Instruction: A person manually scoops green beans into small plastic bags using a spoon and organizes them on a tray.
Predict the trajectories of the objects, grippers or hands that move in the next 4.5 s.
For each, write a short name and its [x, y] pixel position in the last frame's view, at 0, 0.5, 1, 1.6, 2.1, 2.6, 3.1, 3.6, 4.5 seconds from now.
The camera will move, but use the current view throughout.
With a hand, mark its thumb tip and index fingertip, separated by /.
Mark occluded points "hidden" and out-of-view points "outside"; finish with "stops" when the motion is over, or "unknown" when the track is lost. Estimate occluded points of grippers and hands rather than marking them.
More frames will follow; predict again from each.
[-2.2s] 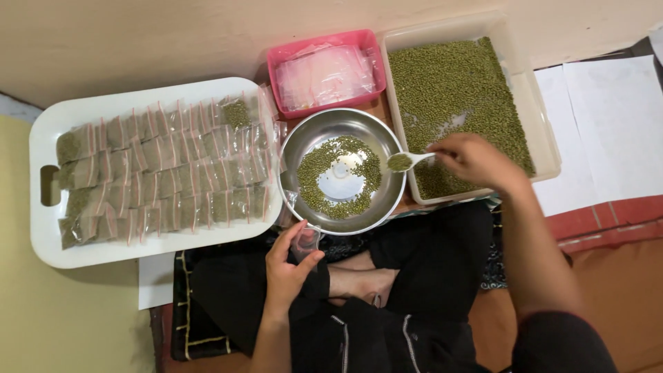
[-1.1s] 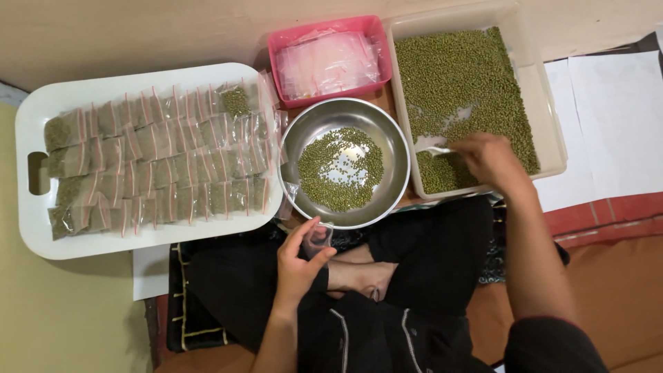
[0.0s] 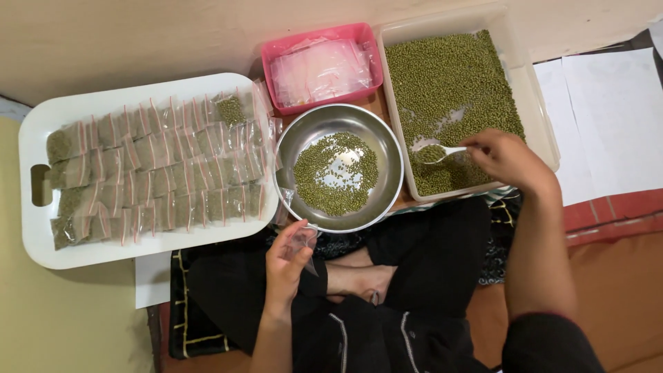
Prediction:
white plastic spoon: [443, 152] [368, 149] [429, 143] [443, 167] [448, 152] [380, 137] [472, 149] [447, 174] [381, 167]
right hand: [474, 153]/[464, 146] [392, 151]/[388, 146] [459, 142]/[447, 141] [468, 168]/[458, 165] [477, 151]/[466, 145] [408, 134]/[401, 127] [505, 151]/[491, 141] [469, 172]/[459, 168] [404, 163]/[402, 158]

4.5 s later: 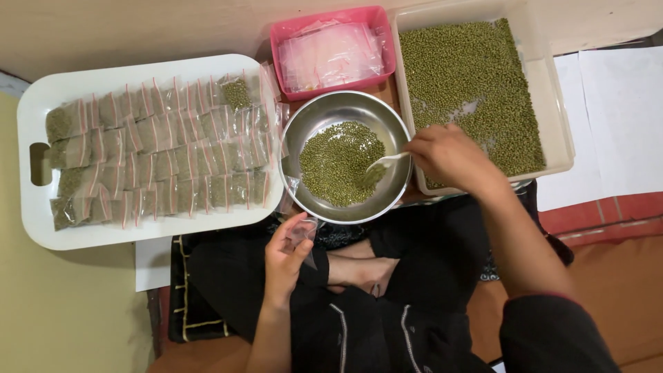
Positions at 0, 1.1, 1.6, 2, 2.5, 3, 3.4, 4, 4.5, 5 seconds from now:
white plastic spoon: [388, 160] [451, 166] [460, 151] [378, 131] [453, 77] [441, 145] [447, 167] [446, 148] [410, 131] [472, 165]
left hand: [316, 240]/[305, 214] [318, 241]/[308, 214] [315, 244]/[307, 216] [312, 243]/[301, 216] [313, 241]/[303, 215] [318, 240]/[308, 215] [311, 240]/[299, 213] [308, 244]/[301, 216] [301, 245]/[292, 217] [302, 246]/[295, 218]
right hand: [413, 157]/[410, 152] [477, 166]/[468, 162] [489, 152]/[478, 145] [399, 126]/[394, 123] [478, 84]/[474, 79] [469, 149]/[456, 143] [472, 168]/[461, 164] [477, 146]/[465, 140] [443, 124]/[434, 121] [495, 164]/[492, 162]

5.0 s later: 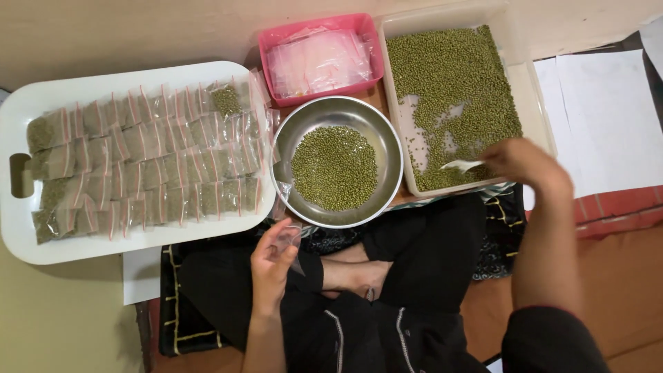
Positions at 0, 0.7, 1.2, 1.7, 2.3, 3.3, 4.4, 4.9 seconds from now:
white plastic spoon: [464, 165] [448, 162] [441, 138] [403, 98] [432, 145] [445, 149] [428, 44] [421, 117]
right hand: [486, 164]/[483, 161] [474, 162]/[466, 155] [469, 135]/[463, 129] [435, 99]/[431, 95] [456, 146]/[447, 140] [472, 147]/[464, 143] [452, 55]/[442, 48] [446, 122]/[431, 117]

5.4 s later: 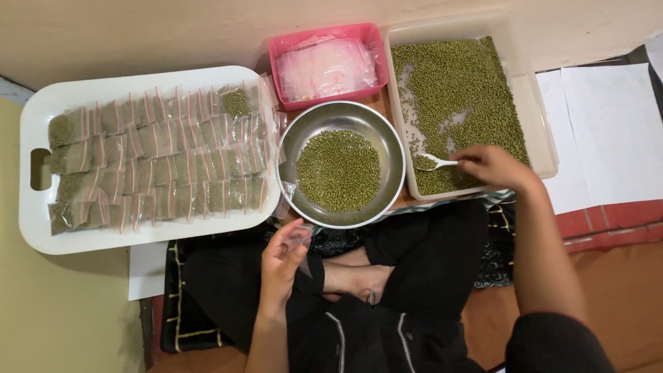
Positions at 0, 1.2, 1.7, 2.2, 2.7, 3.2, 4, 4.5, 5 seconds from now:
white plastic spoon: [437, 163] [356, 147] [360, 155] [349, 171] [358, 166] [353, 169] [350, 174] [344, 179] [362, 166]
small clear zip bag: [296, 240] [314, 173] [312, 177] [314, 178] [327, 177] [317, 178] [327, 179] [320, 180] [327, 179]
left hand: [307, 245]/[300, 220] [336, 179]/[314, 157] [335, 181]/[313, 162] [335, 184]/[314, 162] [348, 189]/[320, 163] [339, 185]/[312, 163] [348, 190]/[322, 165] [341, 186]/[315, 164] [347, 188]/[317, 165]
right hand: [464, 171]/[455, 167] [374, 163]/[375, 157] [376, 166]/[375, 162] [373, 183]/[369, 178] [387, 180]/[380, 174] [378, 181]/[372, 176] [385, 191]/[373, 180] [370, 192]/[363, 186] [388, 179]/[382, 172]

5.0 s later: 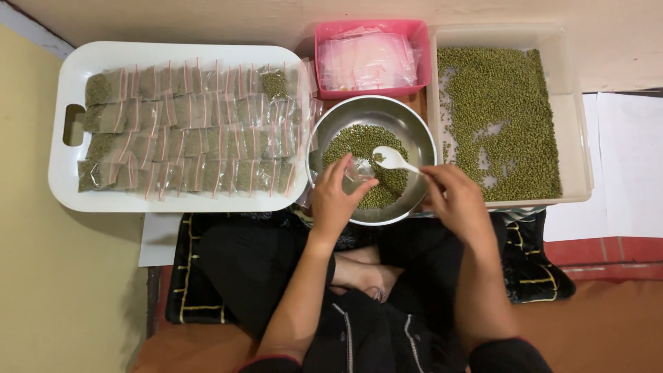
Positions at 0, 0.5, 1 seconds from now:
white plastic spoon: [399, 163] [390, 161] [383, 173]
right hand: [425, 179]/[419, 171] [418, 178]/[411, 170] [410, 187]/[404, 181]

